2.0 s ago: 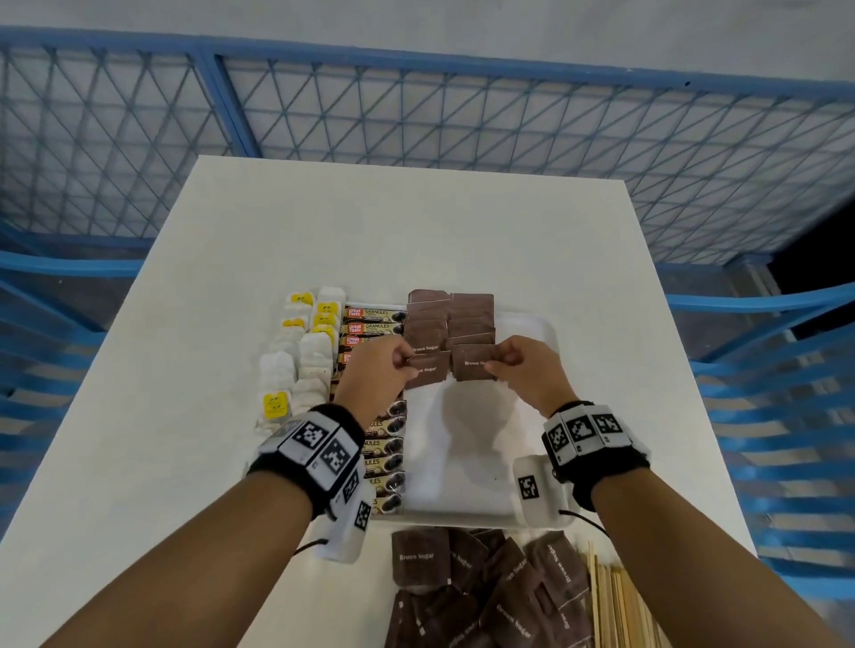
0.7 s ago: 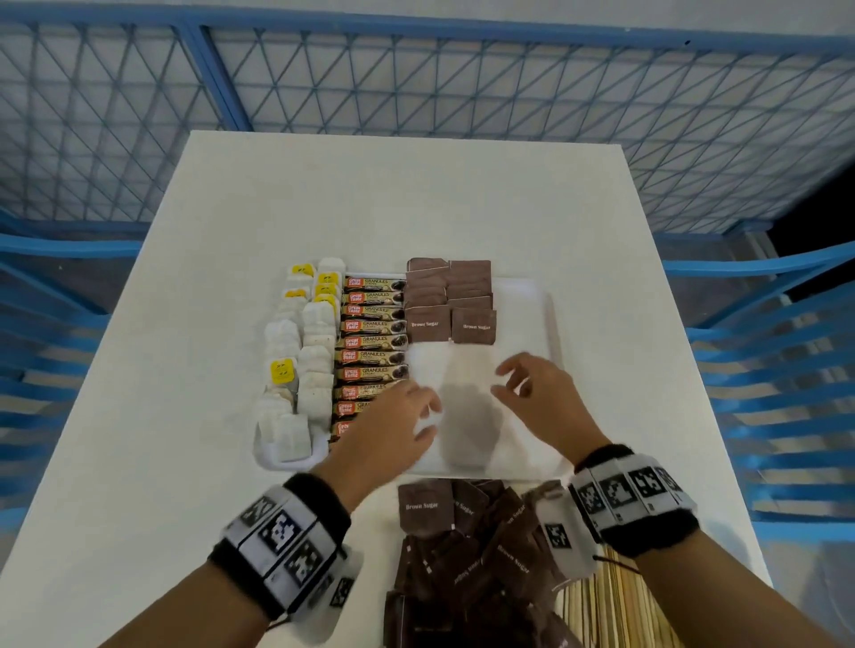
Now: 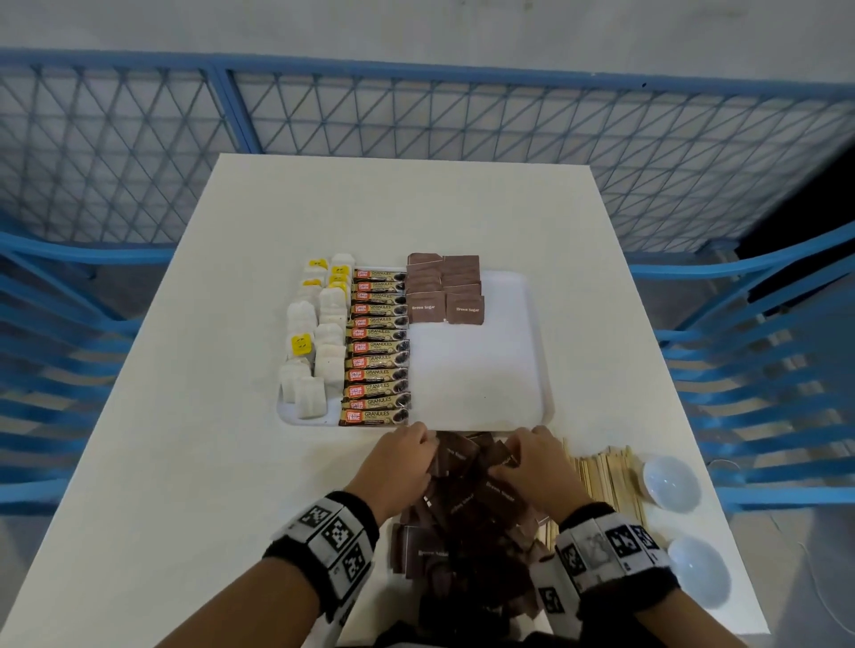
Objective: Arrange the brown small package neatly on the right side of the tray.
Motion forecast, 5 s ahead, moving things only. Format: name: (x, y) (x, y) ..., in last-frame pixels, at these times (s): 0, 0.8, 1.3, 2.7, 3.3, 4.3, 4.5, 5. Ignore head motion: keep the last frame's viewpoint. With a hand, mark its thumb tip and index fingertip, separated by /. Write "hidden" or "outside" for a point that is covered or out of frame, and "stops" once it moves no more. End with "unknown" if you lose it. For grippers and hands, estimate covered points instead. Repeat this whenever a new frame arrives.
stack of brown sugar packets: hidden (405, 450) (333, 457) (333, 458) (313, 457) (354, 428) (351, 431) (331, 428)
pile of brown sugar packets: (468, 521) (457, 552) (457, 543) (449, 565) (463, 529) (430, 546) (430, 546) (464, 524)
left hand: (430, 457)/(438, 431) (420, 444)/(420, 421) (350, 456)/(350, 425) (346, 460)/(349, 425) (326, 459)/(325, 425) (369, 440)/(367, 393) (376, 439)/(363, 392) (343, 435)/(340, 390)
right hand: (491, 465)/(505, 451) (410, 431)/(421, 435) (450, 517)/(432, 460) (416, 530)/(410, 473) (442, 579)/(427, 555) (369, 423)/(388, 429) (378, 430)/(380, 427) (445, 514)/(470, 465)

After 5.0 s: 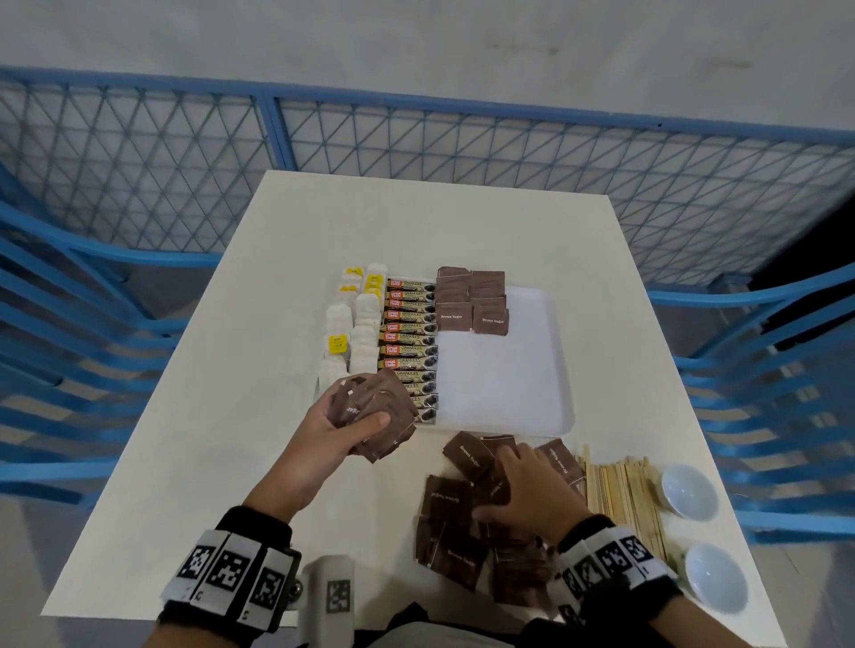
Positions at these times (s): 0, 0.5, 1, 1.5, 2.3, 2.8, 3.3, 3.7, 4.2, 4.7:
stack of brown sugar packets: (375, 413) (379, 422) (393, 418) (383, 418) (371, 416) (382, 390) (354, 384) (363, 389) (372, 379) (366, 383)
pile of brown sugar packets: (486, 521) (486, 520) (470, 495) stops
small bunch of brown sugar packets: hidden hidden (453, 445) (408, 437) hidden hidden hidden hidden hidden hidden
brown sugar packet: hidden hidden hidden hidden (418, 391) (440, 363) (454, 319) stops
left hand: (387, 418)/(384, 380) (391, 428)/(389, 388) (407, 425)/(401, 388) (393, 424)/(390, 388) (377, 427)/(388, 392) (395, 397)/(389, 370) (370, 390)/(363, 367) (372, 391)/(371, 371) (377, 382)/(379, 361) (381, 379)/(381, 362)
right hand: (471, 508)/(494, 464) (496, 478)/(496, 477) (471, 434)/(463, 440) (410, 415)/(404, 391) (422, 406)/(426, 395) (451, 375)/(453, 368) (462, 327)/(472, 323) (463, 326)/(473, 323) (413, 332)/(420, 351) (419, 364)/(414, 351)

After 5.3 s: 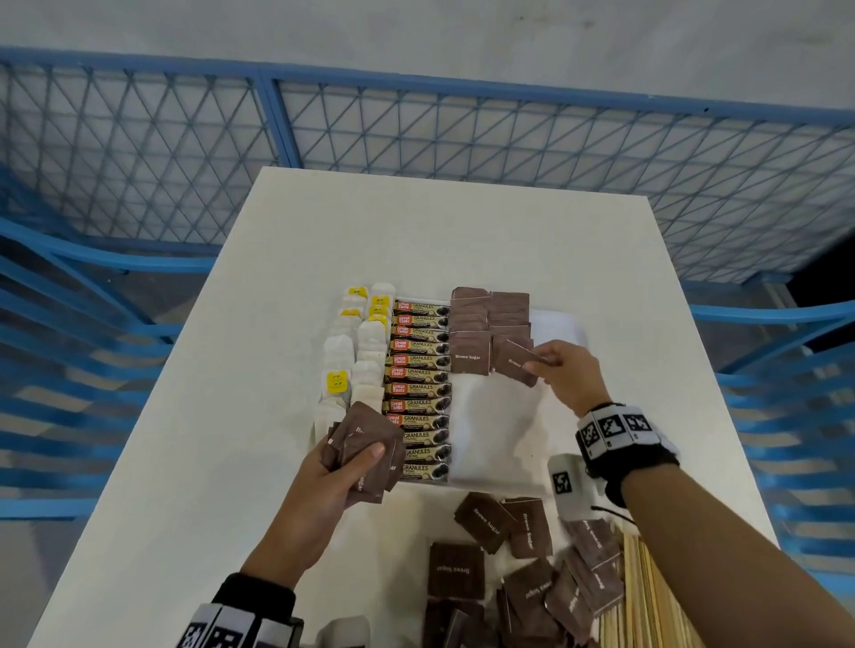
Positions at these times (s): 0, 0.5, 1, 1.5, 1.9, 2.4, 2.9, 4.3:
stack of brown sugar packets: (365, 449) (367, 446) (375, 445) (368, 445) (373, 445) (392, 468) (362, 445) (365, 440)
brown sugar packet: hidden hidden hidden (400, 453) (434, 429) (433, 435) (470, 381) (469, 369)
left hand: (381, 449)/(380, 426) (381, 446)/(383, 421) (389, 445)/(391, 420) (383, 440)/(390, 421) (391, 449)/(385, 423) (420, 475)/(414, 450) (373, 446)/(378, 430) (389, 448)/(390, 427)
right hand: (528, 367)/(529, 357) (519, 354)/(527, 340) (422, 410)/(429, 415) (409, 450)/(409, 434) (451, 416)/(434, 410) (430, 440)/(429, 418) (486, 391)/(489, 382) (420, 457)/(425, 449)

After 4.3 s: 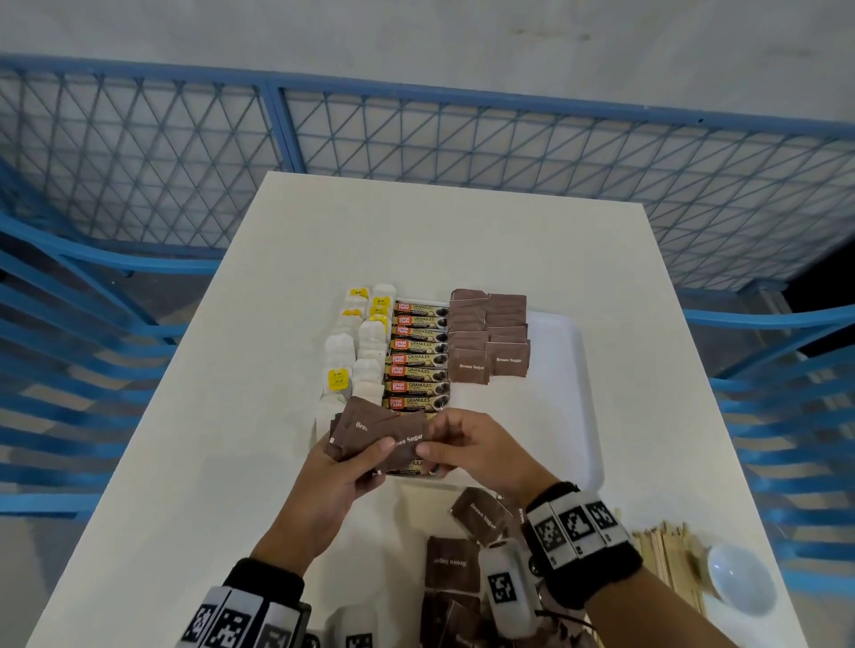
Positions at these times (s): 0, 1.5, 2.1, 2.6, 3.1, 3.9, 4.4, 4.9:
brown sugar packet: (406, 438) (506, 364) (508, 362) (508, 362) hidden hidden hidden hidden
brown sugar packet: hidden hidden (402, 439) (507, 383) (508, 370) (505, 380) stops
brown sugar packet: hidden hidden hidden hidden hidden (390, 436) (407, 428) (474, 386)
right hand: (419, 450)/(424, 442) (506, 366)/(517, 360) (417, 435)/(421, 432) (521, 382)/(521, 380) (522, 366)/(530, 363) (412, 431)/(417, 430) (428, 419)/(425, 410) (484, 395)/(497, 380)

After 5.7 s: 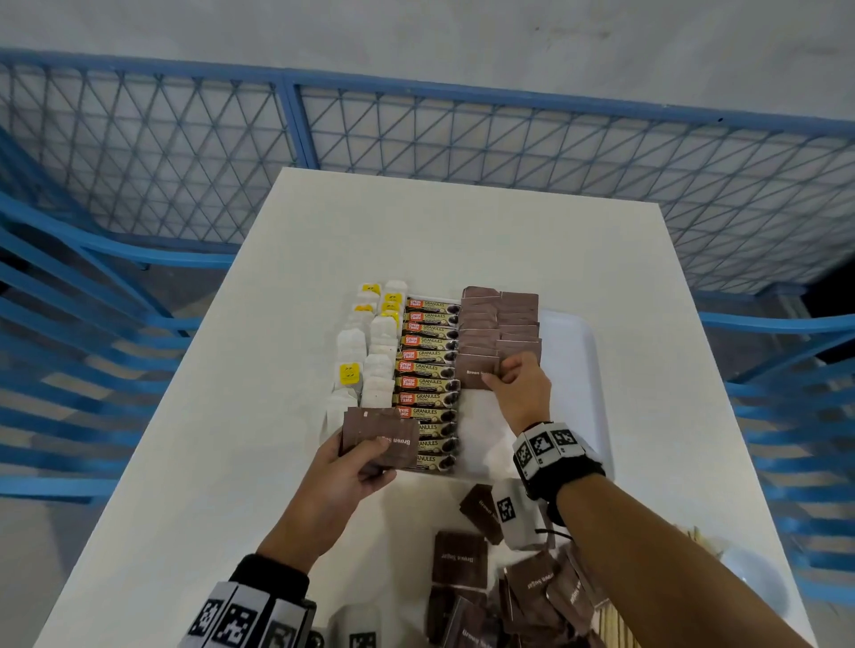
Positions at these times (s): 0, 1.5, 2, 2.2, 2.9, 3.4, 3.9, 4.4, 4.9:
stack of brown sugar packets: (379, 438) (371, 431) (367, 432) (370, 433) (357, 443) (370, 441) (379, 444) (380, 445) (393, 444)
brown sugar packet: hidden hidden hidden hidden (395, 438) (421, 452) (502, 410) (528, 388) (522, 387)
right hand: (487, 373)/(503, 366) (494, 404)/(495, 394) (489, 387)/(502, 379) (488, 386)/(508, 374) (411, 427)/(412, 418) (426, 443)/(425, 434) (510, 420)/(509, 415) (535, 391)/(543, 386) (524, 384)/(544, 369)

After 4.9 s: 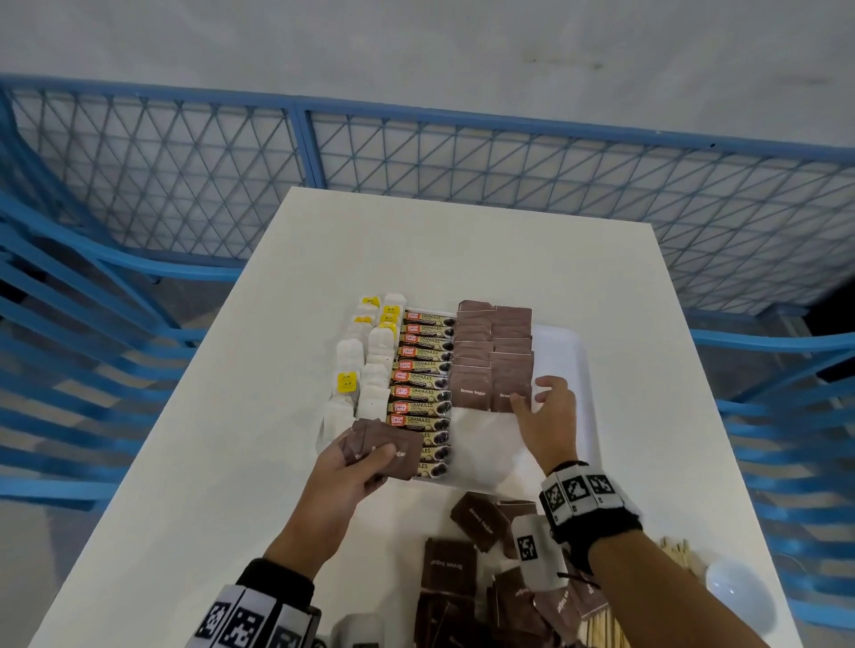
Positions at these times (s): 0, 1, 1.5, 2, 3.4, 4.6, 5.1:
stack of brown sugar packets: (385, 448) (361, 447) (364, 447) (372, 445) (466, 409) stops
pile of brown sugar packets: (497, 591) (497, 591) (497, 591) (497, 591) (497, 591) (497, 591) (514, 604)
brown sugar packet: hidden (452, 429) (474, 399) (467, 394) (467, 394) hidden hidden
left hand: (391, 448)/(395, 428) (378, 444)/(388, 432) (368, 454)/(378, 429) (382, 452)/(386, 433) (465, 408)/(462, 399) (466, 477)/(467, 462) (445, 587)/(462, 533)
right hand: (515, 394)/(535, 380) (465, 431)/(463, 428) (488, 399)/(492, 398) (464, 394)/(473, 391) (532, 400)/(532, 398) (536, 441)/(535, 440) (560, 551)/(576, 519)

